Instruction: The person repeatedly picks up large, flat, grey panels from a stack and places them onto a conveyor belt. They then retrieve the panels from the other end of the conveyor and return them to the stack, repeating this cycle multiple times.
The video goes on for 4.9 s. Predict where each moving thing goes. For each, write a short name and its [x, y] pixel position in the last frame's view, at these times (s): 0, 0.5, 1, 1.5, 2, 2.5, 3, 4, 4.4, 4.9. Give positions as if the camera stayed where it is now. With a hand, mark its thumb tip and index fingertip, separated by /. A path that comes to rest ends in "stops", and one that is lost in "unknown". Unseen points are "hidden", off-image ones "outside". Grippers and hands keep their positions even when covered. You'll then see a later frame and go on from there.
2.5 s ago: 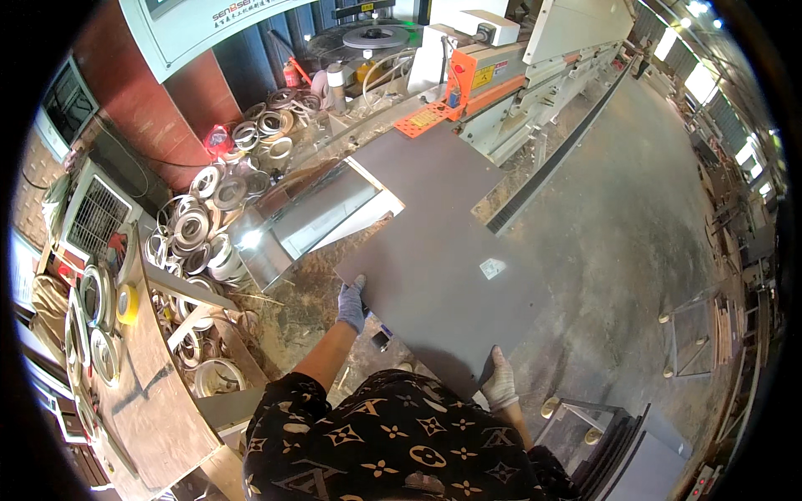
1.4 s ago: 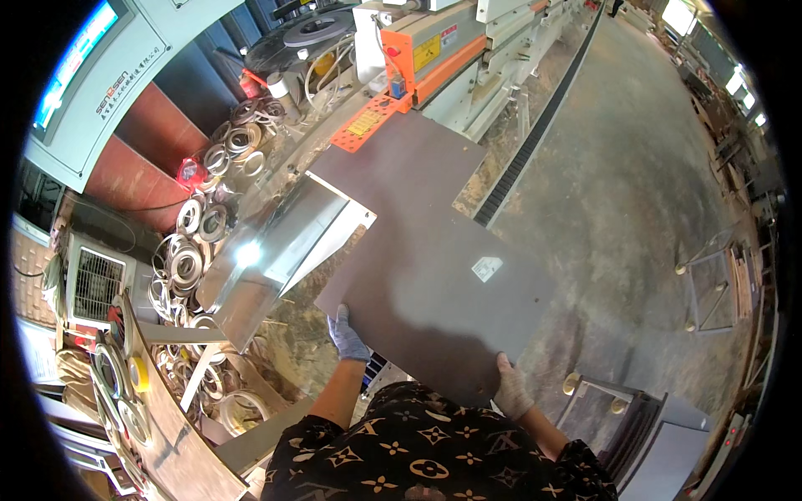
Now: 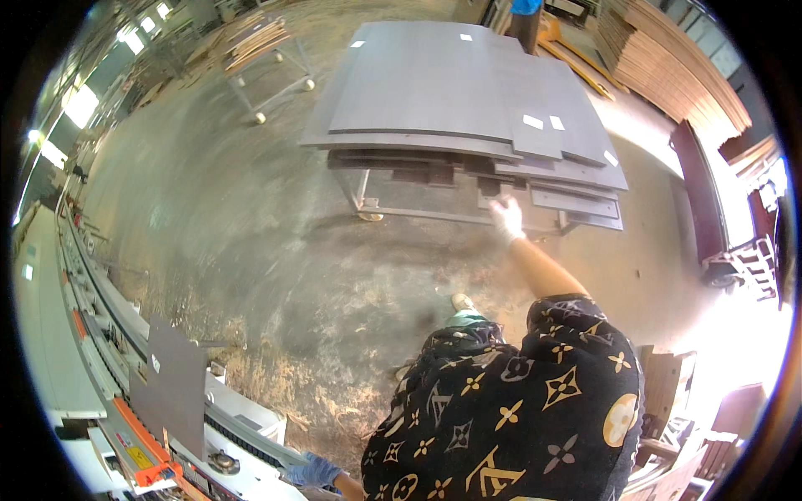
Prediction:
long narrow grey panel: [523, 98] [540, 98] [491, 199] [329, 445] outside outside outside outside hidden hidden
left hand: [301, 447]/[283, 453] [402, 314]/[379, 309] [416, 313]/[412, 305] outside outside outside outside [335, 451]/[307, 460] [422, 339]/[395, 336] [465, 310]/[443, 301]
right hand: [492, 203]/[496, 200] [557, 158]/[551, 160] [520, 186]/[511, 178] [334, 396]/[329, 395] outside outside outside [457, 267]/[459, 253] [600, 172]/[607, 176] [593, 189]/[595, 194]

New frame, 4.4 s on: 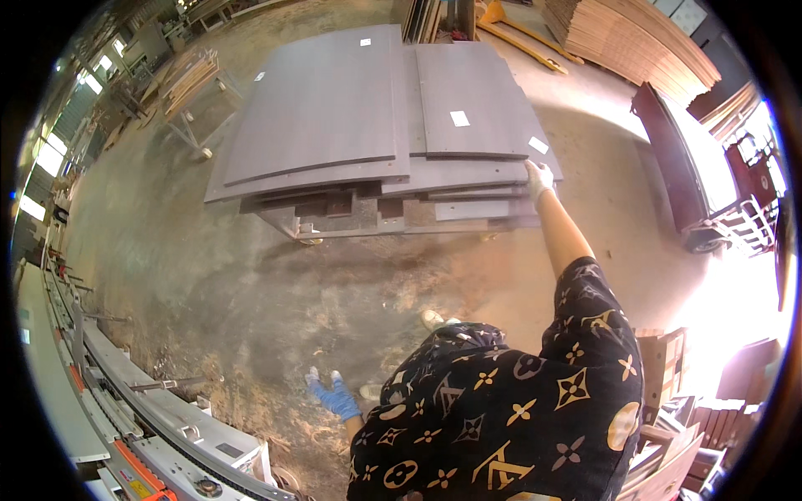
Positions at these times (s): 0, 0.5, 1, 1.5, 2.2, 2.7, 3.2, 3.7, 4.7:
medium rectangular grey panel: [471, 100] [470, 107] [453, 210] [300, 420] outside outside outside outside outside
left hand: [333, 375]/[308, 374] [368, 345]/[345, 338] [404, 280]/[401, 276] [339, 485]/[338, 473] outside outside outside outside [239, 452]/[219, 451]
right hand: [525, 162]/[537, 163] [520, 183]/[522, 189] [513, 220]/[500, 228] [350, 361]/[344, 363] outside outside [276, 428]/[282, 425] [264, 393]/[267, 392] [468, 344]/[465, 344]

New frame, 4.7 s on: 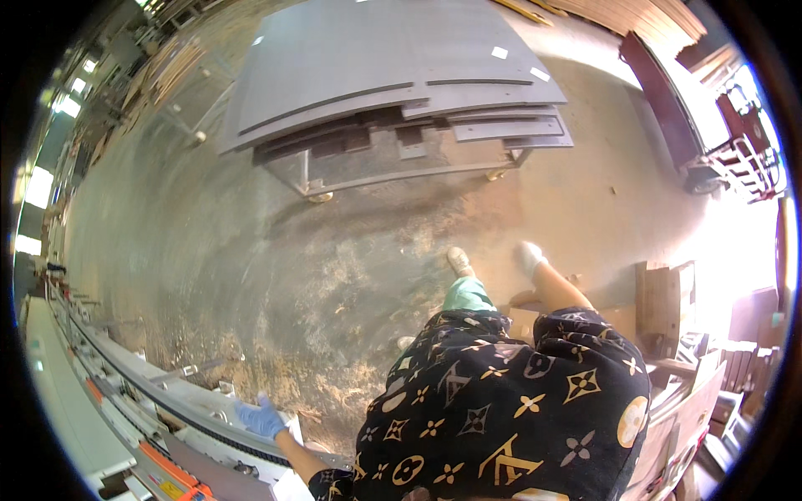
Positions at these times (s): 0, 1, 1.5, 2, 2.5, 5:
wide grey panel with drilled holes: [466, 45] [466, 45] [466, 45] [466, 45] [503, 31] [566, 73]
wheeled cart stacked with grey panels: [388, 81] [398, 77] [405, 77] [426, 70] [437, 54] [405, 52]
left hand: [261, 396]/[234, 396] [381, 149]/[372, 123] [369, 142]/[359, 116] [505, 133]/[481, 107] [519, 145]/[490, 115] [603, 172]/[594, 187]
right hand: [515, 244]/[511, 246] [550, 146]/[551, 159] [546, 175]/[543, 189] [533, 188]/[525, 204] [549, 143]/[548, 150] [618, 145]/[607, 147]

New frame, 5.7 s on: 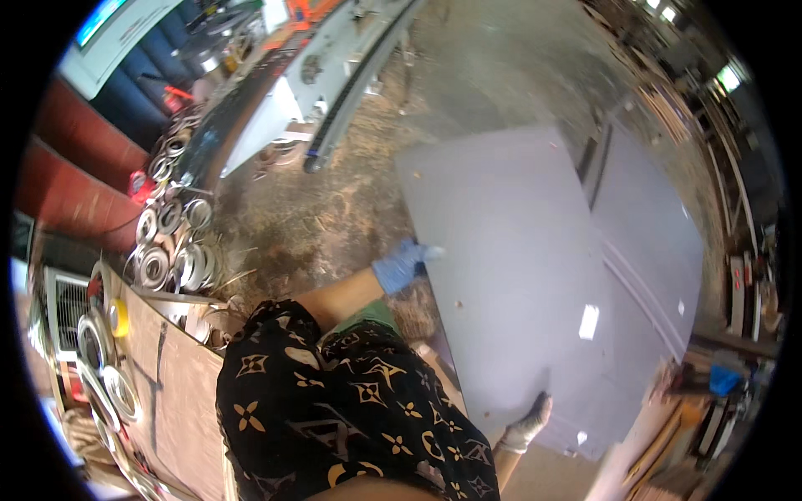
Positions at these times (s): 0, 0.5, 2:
wide grey panel with drilled holes: [514, 269] [327, 98] [361, 31]
left hand: [442, 251]/[446, 241] [286, 122]/[291, 119] [344, 115]/[341, 103]
right hand: [551, 396]/[545, 377] [420, 145]/[427, 139] [399, 143]/[399, 145]

